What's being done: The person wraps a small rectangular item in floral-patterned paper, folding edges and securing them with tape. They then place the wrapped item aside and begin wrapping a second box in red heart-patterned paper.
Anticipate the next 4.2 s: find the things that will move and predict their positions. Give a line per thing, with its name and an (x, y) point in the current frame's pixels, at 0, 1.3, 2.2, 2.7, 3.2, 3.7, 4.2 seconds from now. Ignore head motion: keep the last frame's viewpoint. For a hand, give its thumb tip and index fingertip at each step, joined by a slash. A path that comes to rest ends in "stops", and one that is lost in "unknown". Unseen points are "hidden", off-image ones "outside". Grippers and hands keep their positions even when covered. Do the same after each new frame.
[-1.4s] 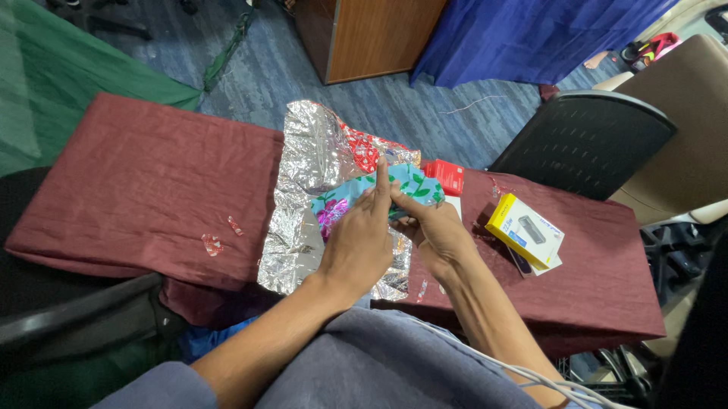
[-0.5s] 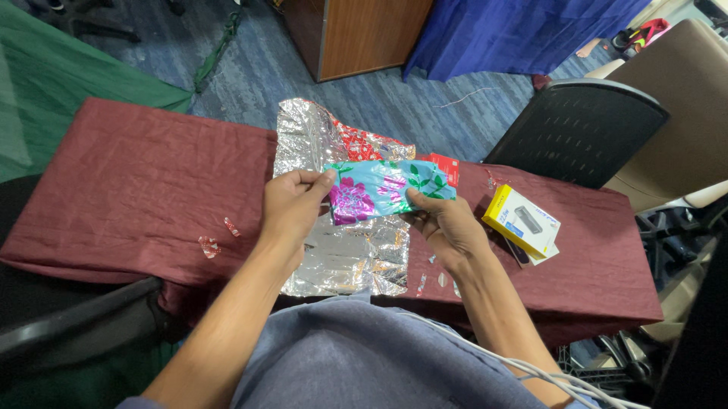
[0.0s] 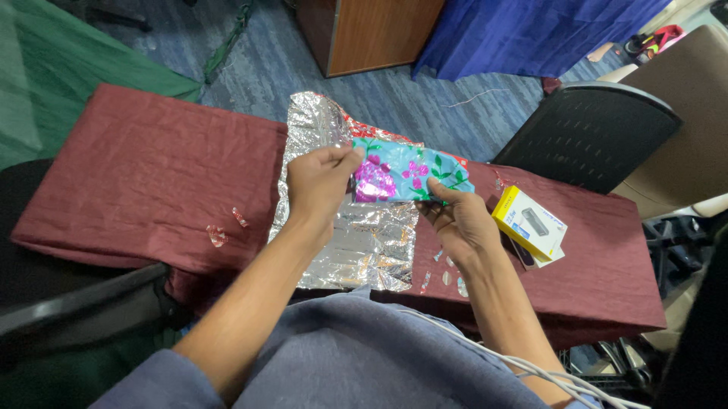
blue floral-wrapped package: (407, 173) (403, 114) (384, 167) (381, 180) (376, 189) (371, 205) (381, 207)
left hand: (362, 150)/(362, 153) (399, 117)/(402, 114) (389, 158)/(376, 154) (377, 162)/(374, 160) (371, 173)/(375, 175) (366, 189)/(362, 192) (378, 186)/(372, 179)
right hand: (432, 180)/(430, 175) (460, 155)/(457, 135) (423, 174)/(431, 167) (407, 186)/(407, 190) (403, 191)/(391, 191) (397, 202)/(394, 206) (405, 207)/(404, 207)

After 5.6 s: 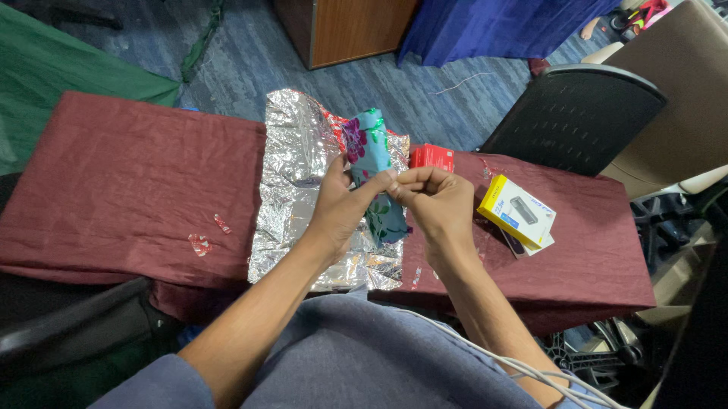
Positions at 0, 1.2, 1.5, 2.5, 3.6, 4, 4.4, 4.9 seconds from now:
blue floral-wrapped package: (374, 176) (367, 125) (367, 130) (396, 143) (395, 171) (396, 170) (404, 161) (407, 162)
left hand: (389, 176)/(374, 159) (371, 124)/(371, 115) (366, 128)/(374, 119) (397, 137)/(408, 123) (377, 168)/(373, 146) (381, 173)/(389, 171) (383, 167)/(394, 162) (385, 167)/(396, 161)
right hand: (390, 184)/(394, 179) (375, 165)/(390, 144) (374, 171)/(389, 143) (420, 161)/(405, 162) (409, 176)/(420, 169) (408, 176)/(420, 170) (432, 168)/(398, 171) (413, 184)/(387, 189)

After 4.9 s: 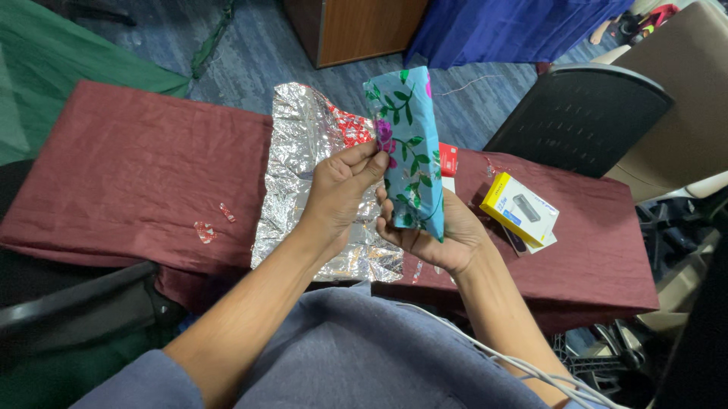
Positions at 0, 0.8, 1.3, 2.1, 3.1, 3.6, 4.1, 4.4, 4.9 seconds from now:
blue floral-wrapped package: (409, 153) (403, 132) (397, 123) (401, 112) (361, 133) (376, 160) (357, 188) (357, 204) (359, 202)
left hand: (388, 157)/(399, 152) (406, 138)/(403, 127) (396, 135)/(390, 112) (429, 125)/(412, 103) (384, 142)/(371, 144) (389, 162)/(363, 142) (370, 189)/(335, 172) (364, 201)/(331, 188) (366, 196)/(326, 187)
right hand: (415, 176)/(390, 180) (431, 139)/(441, 134) (427, 140)/(430, 128) (438, 144)/(430, 134) (397, 159)/(387, 153) (404, 172)/(399, 169) (388, 199)/(383, 198) (382, 213)/(379, 211) (412, 221)/(411, 223)

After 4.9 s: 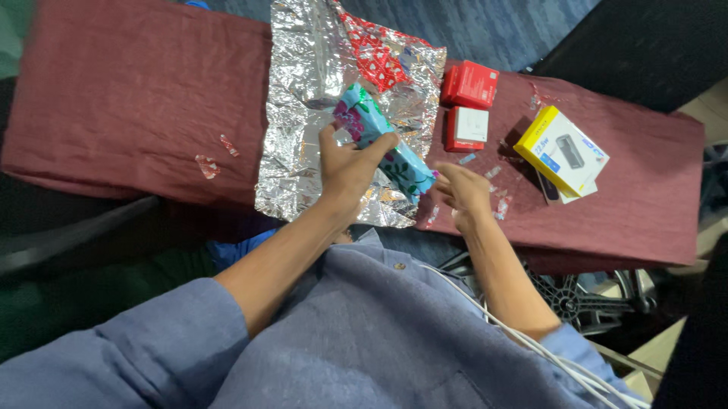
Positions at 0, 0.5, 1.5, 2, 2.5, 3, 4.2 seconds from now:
blue floral-wrapped package: (384, 142) (377, 141) (388, 110) (391, 107) (393, 110) (392, 112) (396, 119)
small piece of clear tape: hidden (454, 186) (444, 120) (442, 124) (437, 129) stops
left hand: (393, 137)/(346, 121) (390, 135)/(340, 122) (419, 118)/(346, 79) (431, 119)/(346, 74) (431, 123)/(354, 77) (427, 122)/(351, 77) (431, 119)/(355, 96)
right hand: (440, 164)/(438, 166) (453, 184)/(464, 184) (446, 129)/(447, 126) (436, 135)/(442, 129) (436, 138)/(437, 131) (465, 133)/(440, 131) (436, 150)/(447, 133)

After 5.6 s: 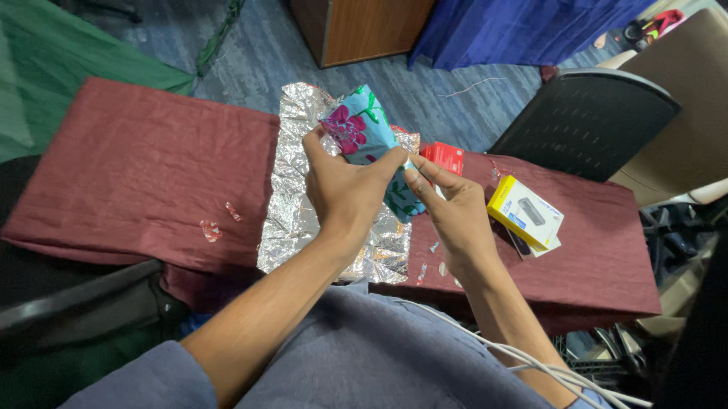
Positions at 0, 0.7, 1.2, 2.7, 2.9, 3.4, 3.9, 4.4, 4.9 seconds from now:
blue floral-wrapped package: (378, 152) (394, 141) (405, 143) (410, 198) (408, 197) (407, 207) (402, 221) (402, 228) (409, 227)
small piece of clear tape: (407, 164) (425, 152) (434, 151) hidden hidden hidden hidden hidden hidden
left hand: (405, 152)/(335, 131) (421, 144)/(351, 121) (430, 142)/(356, 125) (417, 151)/(418, 163) (420, 159)/(413, 166) (413, 167)/(409, 160) (402, 173)/(405, 164) (394, 194)/(411, 169) (406, 179)/(413, 168)
right hand: (408, 175)/(403, 154) (426, 160)/(423, 158) (415, 172)/(420, 163) (427, 175)/(432, 157) (422, 178)/(417, 171) (416, 189)/(426, 164) (404, 210)/(415, 180) (409, 224)/(416, 186) (416, 230)/(425, 190)

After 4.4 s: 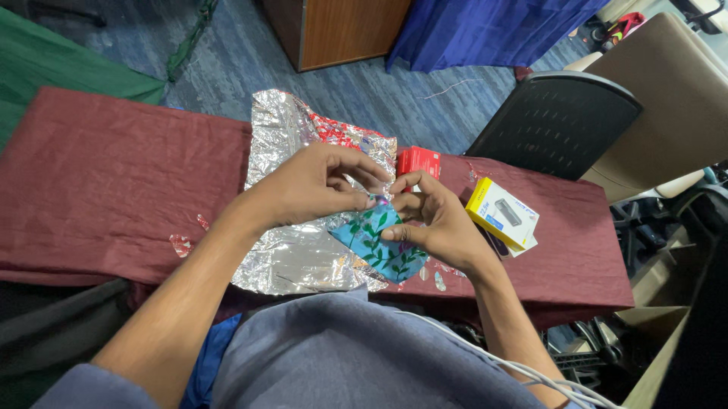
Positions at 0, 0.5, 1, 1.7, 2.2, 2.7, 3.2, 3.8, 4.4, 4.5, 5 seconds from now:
blue floral-wrapped package: (380, 239) (386, 238) (382, 237) (376, 231) (367, 224) (375, 210) (382, 202) (388, 212) (383, 217) (384, 214) (375, 216)
left hand: (370, 205)/(386, 179) (381, 190)/(388, 178) (383, 201)/(373, 200) (381, 199)/(344, 216) (369, 194)/(337, 182) (374, 178)/(364, 182) (378, 159)/(363, 169) (389, 151)/(358, 128) (389, 184)/(390, 184) (387, 183)/(386, 181) (384, 182)/(382, 180)
right hand: (387, 234)/(393, 196) (394, 240)/(402, 199) (386, 240)/(397, 204) (371, 242)/(388, 201) (365, 233)/(389, 195) (374, 215)/(399, 187) (382, 206)/(413, 183) (393, 200)/(410, 175) (392, 202)/(402, 180) (392, 201)/(401, 179) (384, 201)/(393, 173)

